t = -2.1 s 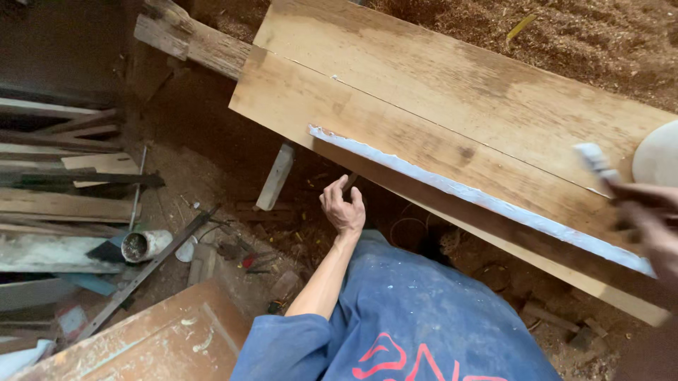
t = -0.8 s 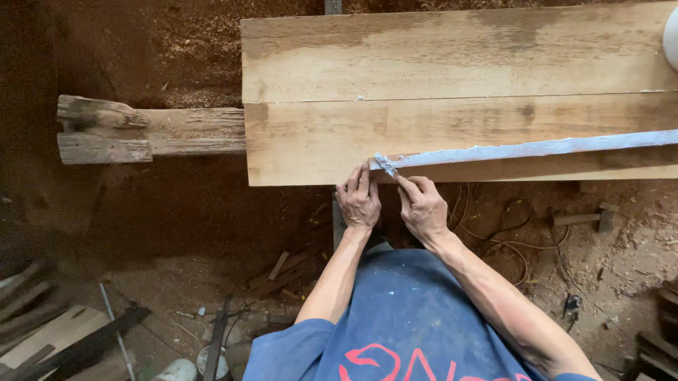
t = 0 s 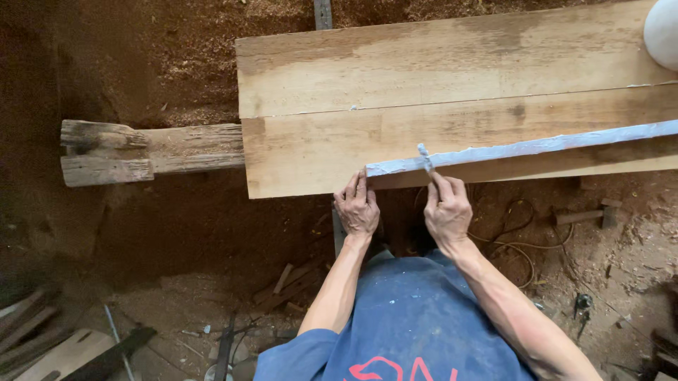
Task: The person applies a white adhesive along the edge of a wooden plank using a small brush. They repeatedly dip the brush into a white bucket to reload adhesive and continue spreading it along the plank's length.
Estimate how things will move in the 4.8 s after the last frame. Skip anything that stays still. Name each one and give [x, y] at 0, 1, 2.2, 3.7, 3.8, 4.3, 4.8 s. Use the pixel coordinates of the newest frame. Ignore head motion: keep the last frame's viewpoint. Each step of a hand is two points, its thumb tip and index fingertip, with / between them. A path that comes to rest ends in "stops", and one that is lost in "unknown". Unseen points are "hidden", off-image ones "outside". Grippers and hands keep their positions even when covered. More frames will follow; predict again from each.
small glue brush: [430, 171] [480, 183] [391, 163] [671, 183] outside outside outside
left hand: [370, 190]/[365, 170] [377, 193]/[364, 175] [372, 190]/[362, 170] [630, 178]/[640, 160] [635, 176]/[646, 158] [642, 174]/[653, 157] [619, 178]/[628, 164]
right hand: [427, 185]/[428, 173] [491, 198]/[493, 186] [404, 172]/[395, 163] outside/[671, 190] outside outside outside

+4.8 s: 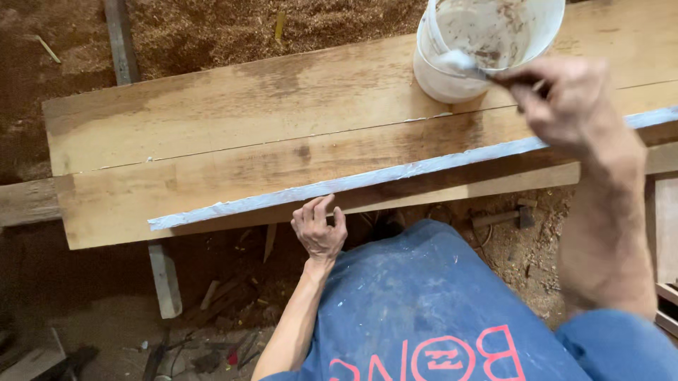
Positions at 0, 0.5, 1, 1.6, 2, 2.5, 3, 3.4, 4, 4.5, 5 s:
small glue brush: [489, 76] [379, 211] [320, 209] [339, 191] [534, 165] outside outside outside [609, 169] [648, 161] outside
left hand: [335, 208]/[329, 196] [329, 216]/[329, 208] [278, 228]/[275, 223] [254, 224]/[249, 222] [326, 209]/[324, 202] [481, 190]/[488, 168] [487, 165]/[490, 133] [433, 161]/[430, 135] [429, 175]/[425, 144] [482, 174]/[478, 140] [492, 173]/[488, 140]
right hand: [518, 90]/[508, 88] [390, 228]/[386, 215] [327, 225]/[323, 212] [343, 208]/[345, 196] [514, 178]/[525, 168] outside outside outside/[675, 148] [626, 181]/[629, 170] [661, 171]/[660, 160] outside

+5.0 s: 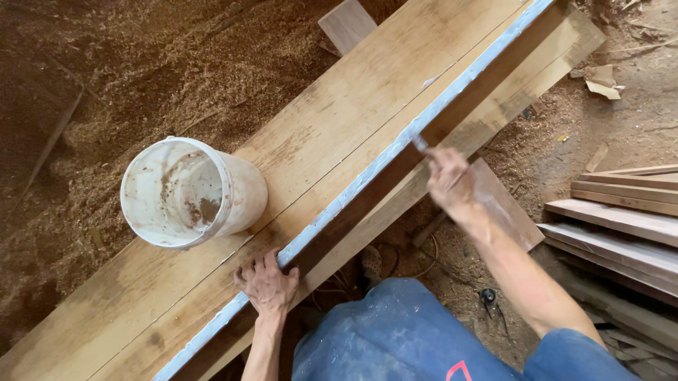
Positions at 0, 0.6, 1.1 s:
small glue brush: [426, 150] [465, 100] [248, 219]
left hand: [295, 270]/[273, 251] [290, 277]/[277, 261] [269, 292]/[240, 284]
right hand: [435, 166]/[428, 158] [438, 111]/[447, 109] [269, 220]/[253, 209]

